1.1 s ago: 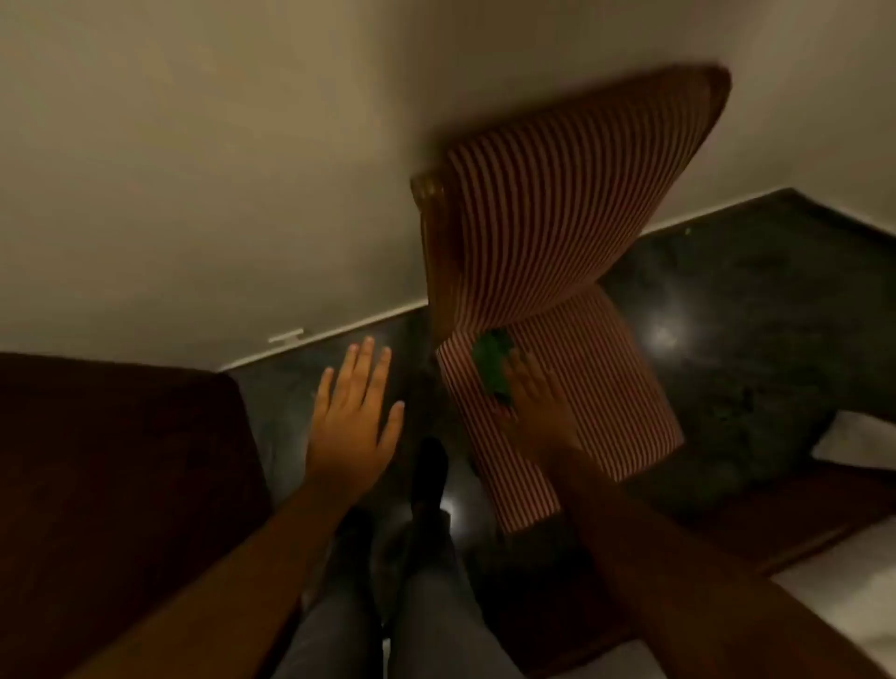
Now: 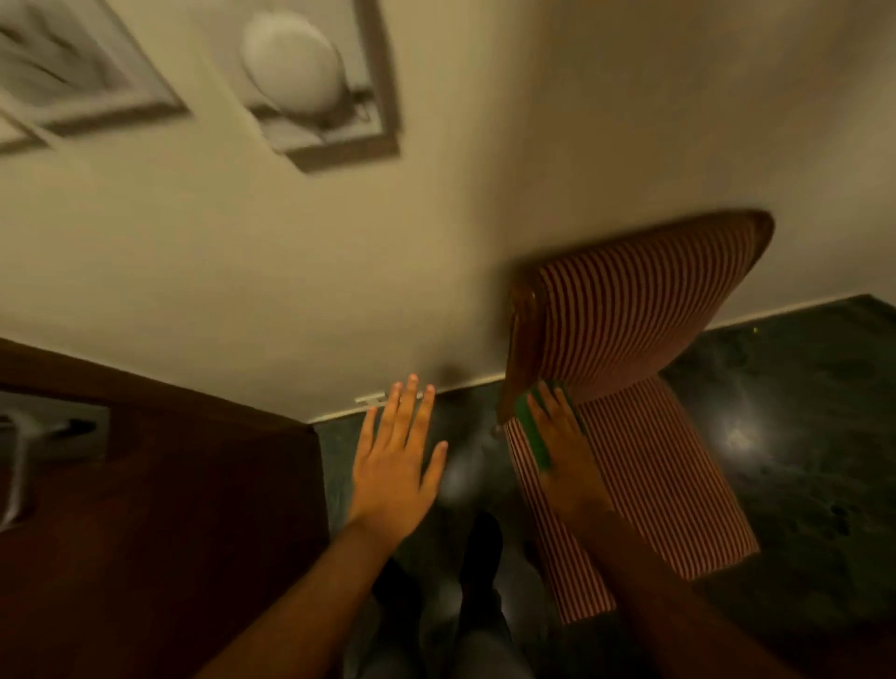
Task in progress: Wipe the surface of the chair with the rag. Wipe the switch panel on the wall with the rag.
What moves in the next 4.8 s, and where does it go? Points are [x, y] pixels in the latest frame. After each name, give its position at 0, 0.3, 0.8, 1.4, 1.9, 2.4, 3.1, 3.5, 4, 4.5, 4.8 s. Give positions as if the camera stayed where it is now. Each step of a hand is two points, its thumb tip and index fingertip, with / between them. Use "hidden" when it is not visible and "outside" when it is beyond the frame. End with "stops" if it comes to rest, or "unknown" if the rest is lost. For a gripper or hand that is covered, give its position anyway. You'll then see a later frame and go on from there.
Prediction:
green rag: [536, 424] [455, 331] [124, 107] [195, 110] [204, 119] [220, 148] [214, 153] [204, 124] [218, 127] [201, 127] [140, 131]
left hand: [437, 438]/[418, 382] [300, 375]/[225, 297] outside outside outside outside outside outside outside outside outside
right hand: [543, 444]/[533, 394] [463, 377]/[434, 284] [193, 208]/outside [219, 180]/[110, 35] [220, 185]/[123, 55] [231, 196]/[147, 87] [216, 209]/[144, 99] [208, 183]/[158, 74] [220, 184]/[172, 79] [209, 181]/[152, 79] [131, 174]/[90, 79]

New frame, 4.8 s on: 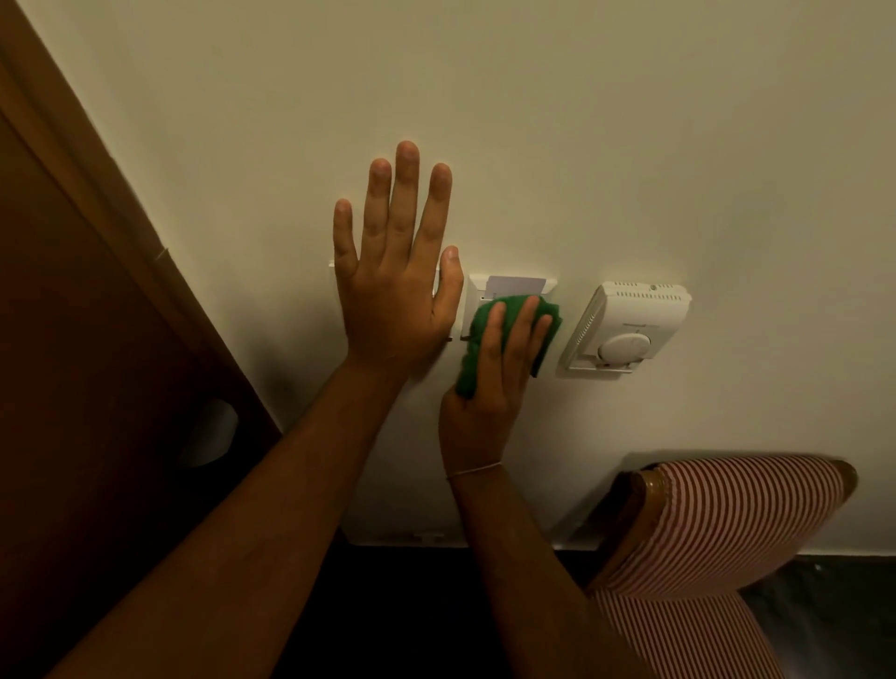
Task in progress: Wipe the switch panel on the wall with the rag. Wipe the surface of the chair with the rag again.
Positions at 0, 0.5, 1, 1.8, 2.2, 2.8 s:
green rag: [505, 337] [484, 326] [541, 345] [477, 367] [550, 418] [665, 656]
left hand: [437, 244]/[413, 167] [438, 241]/[421, 165] [438, 244]/[416, 169] [439, 242]/[414, 161] [444, 315]/[408, 240] [551, 625]/[533, 566]
right hand: [487, 356]/[503, 313] [460, 345]/[480, 298] [526, 371]/[541, 322] [458, 402]/[474, 325] [533, 458]/[542, 387] [643, 676]/[641, 618]

